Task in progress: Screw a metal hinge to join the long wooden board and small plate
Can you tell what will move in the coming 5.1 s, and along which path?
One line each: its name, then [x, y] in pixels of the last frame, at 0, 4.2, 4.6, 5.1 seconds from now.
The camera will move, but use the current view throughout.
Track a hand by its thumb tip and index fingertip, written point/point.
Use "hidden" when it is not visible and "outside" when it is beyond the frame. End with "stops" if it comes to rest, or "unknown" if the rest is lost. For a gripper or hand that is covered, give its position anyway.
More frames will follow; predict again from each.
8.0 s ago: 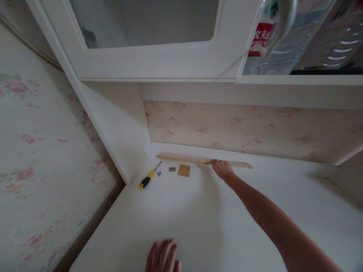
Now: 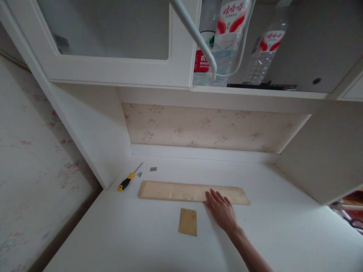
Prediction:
metal hinge: [153, 168] [156, 168] [156, 170] [166, 176]

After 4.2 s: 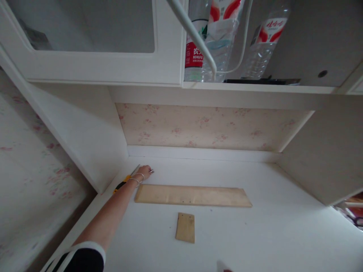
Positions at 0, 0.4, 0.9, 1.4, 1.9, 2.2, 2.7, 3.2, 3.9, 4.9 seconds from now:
metal hinge: [151, 171] [152, 173] [161, 180] [187, 207] [186, 206] [185, 204] [185, 204] [183, 203] [184, 206] [183, 208]
left hand: [151, 173]/[151, 172] [151, 176]/[150, 174] [162, 181]/[159, 177] [186, 209]/[182, 203] [185, 205]/[182, 202] [183, 204]/[181, 203] [182, 204]/[181, 204] [182, 203]/[182, 202] [181, 205]/[184, 200] [178, 203]/[180, 201]

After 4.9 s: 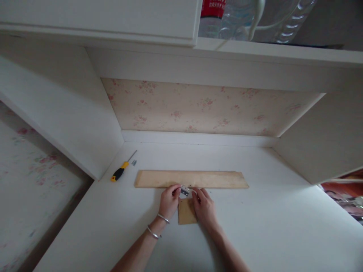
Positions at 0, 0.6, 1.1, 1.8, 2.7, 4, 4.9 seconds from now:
metal hinge: [185, 192] [183, 189] [186, 189] [189, 185] stops
yellow and black screwdriver: [124, 165] [124, 165] [124, 165] hidden hidden [124, 167] [205, 219]
left hand: [180, 188]/[182, 186] [178, 186]/[179, 184] [181, 188]/[183, 186] [185, 187]/[187, 186] [184, 188]/[186, 183] [122, 174]/[116, 171] [198, 234]/[199, 222]
right hand: [194, 194]/[191, 190] [192, 195]/[189, 193] [193, 194]/[189, 190] [196, 191]/[191, 186] [195, 190]/[191, 185] [209, 217]/[206, 211] [202, 231]/[195, 222]

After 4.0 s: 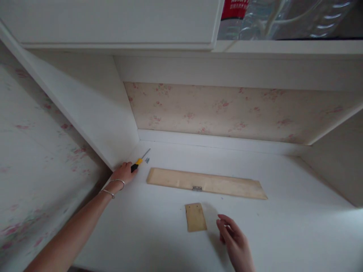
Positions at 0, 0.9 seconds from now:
yellow and black screwdriver: [138, 162] [214, 224]
left hand: [137, 169]/[132, 166] [207, 238]/[208, 226]
right hand: [219, 223]/[217, 217] [211, 236]/[204, 225]

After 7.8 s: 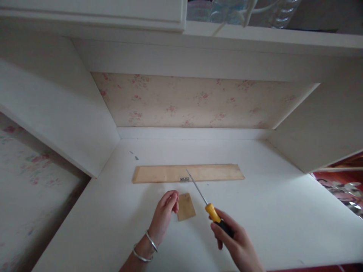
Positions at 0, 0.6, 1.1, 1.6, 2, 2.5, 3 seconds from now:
yellow and black screwdriver: [211, 211] [224, 175] [199, 165] [193, 164] [185, 166] [182, 166] [182, 166]
small metal screw: [187, 171] [190, 169] [179, 175] [177, 176] [177, 176] [178, 179] [178, 179]
left hand: [176, 194]/[180, 196] [181, 183]/[181, 177] stops
right hand: [213, 224]/[209, 212] [237, 178]/[240, 170] [203, 159]/[207, 154] [196, 157]/[199, 154] [185, 162]/[184, 153] [180, 163]/[185, 154] [182, 169]/[181, 155]

